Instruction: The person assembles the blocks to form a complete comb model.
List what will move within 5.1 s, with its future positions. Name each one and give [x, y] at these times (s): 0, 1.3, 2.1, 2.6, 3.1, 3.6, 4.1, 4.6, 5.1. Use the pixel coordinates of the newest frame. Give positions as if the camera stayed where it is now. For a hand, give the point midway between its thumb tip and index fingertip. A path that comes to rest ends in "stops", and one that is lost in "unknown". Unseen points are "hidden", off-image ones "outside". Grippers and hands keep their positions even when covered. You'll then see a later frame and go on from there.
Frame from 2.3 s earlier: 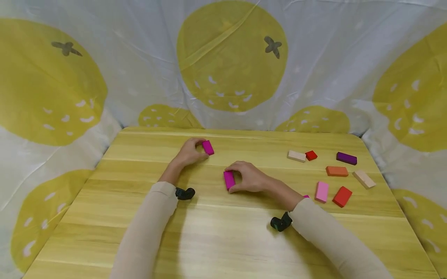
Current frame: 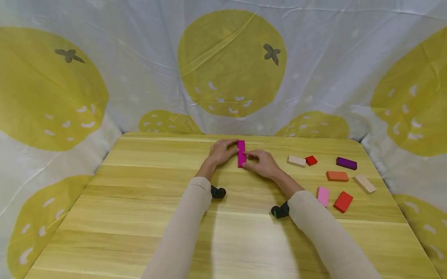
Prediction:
natural wood block: [297, 161] [297, 161] [289, 161] [266, 166] [247, 173] [245, 175] [244, 174] [242, 172] [242, 171]
right hand: [239, 159] [286, 154] [284, 162] [260, 168] [241, 175] [240, 172] [240, 177] stops

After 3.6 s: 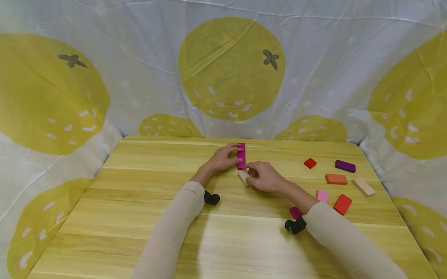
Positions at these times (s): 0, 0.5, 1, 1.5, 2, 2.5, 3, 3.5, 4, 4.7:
small red square block: [310, 163] [310, 163] [310, 163] [310, 163] [310, 163] [310, 163] [310, 163] [310, 163] [307, 163] [281, 167]
right hand: [240, 174] [240, 179] [238, 178] [237, 177] [246, 172] [276, 159] [297, 159] [303, 164] [300, 162] [275, 168]

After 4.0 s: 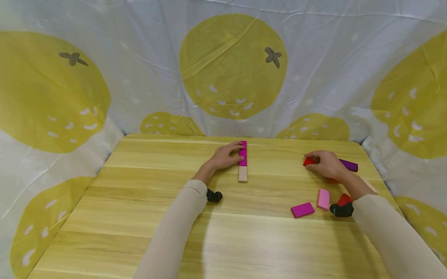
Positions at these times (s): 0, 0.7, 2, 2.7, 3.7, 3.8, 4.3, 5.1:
small red square block: [309, 162] [283, 166] [244, 189] stops
right hand: [301, 161] [277, 167] [236, 191] [237, 189] [241, 188] [244, 186] [267, 182] [290, 193]

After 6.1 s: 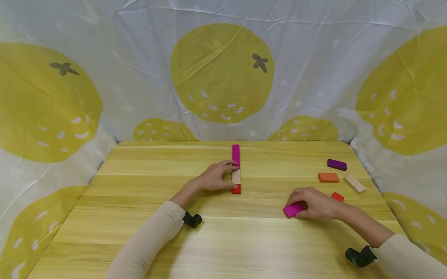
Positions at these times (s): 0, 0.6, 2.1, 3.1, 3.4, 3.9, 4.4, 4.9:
magenta rectangular block: [295, 209] [267, 203] [242, 204] [235, 202] stops
right hand: [286, 214] [259, 208] [241, 207] [233, 208] [233, 209] [234, 209] [245, 205] [266, 200]

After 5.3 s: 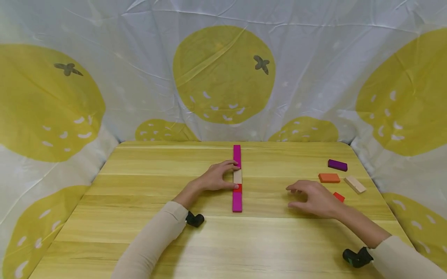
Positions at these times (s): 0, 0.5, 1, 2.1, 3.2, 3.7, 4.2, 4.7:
light pink block: [316, 197] [316, 197] [314, 195] [277, 202] [240, 226] [239, 224] [237, 221] [237, 221]
right hand: [283, 199] [304, 198] [308, 196] [269, 204] [232, 228] [235, 226] stops

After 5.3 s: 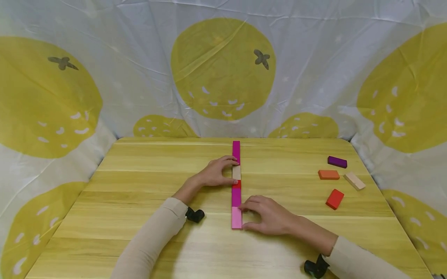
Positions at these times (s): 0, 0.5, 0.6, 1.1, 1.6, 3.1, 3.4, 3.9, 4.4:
orange block: [329, 174] [329, 174] [329, 174] [328, 174] [327, 174] [281, 153] [269, 150] [255, 147] [246, 148]
left hand: [234, 174] [231, 158] [231, 154] stops
right hand: [236, 218] [266, 192] [274, 185] [307, 169] [318, 176] [273, 155] [262, 152] [248, 147] [241, 146]

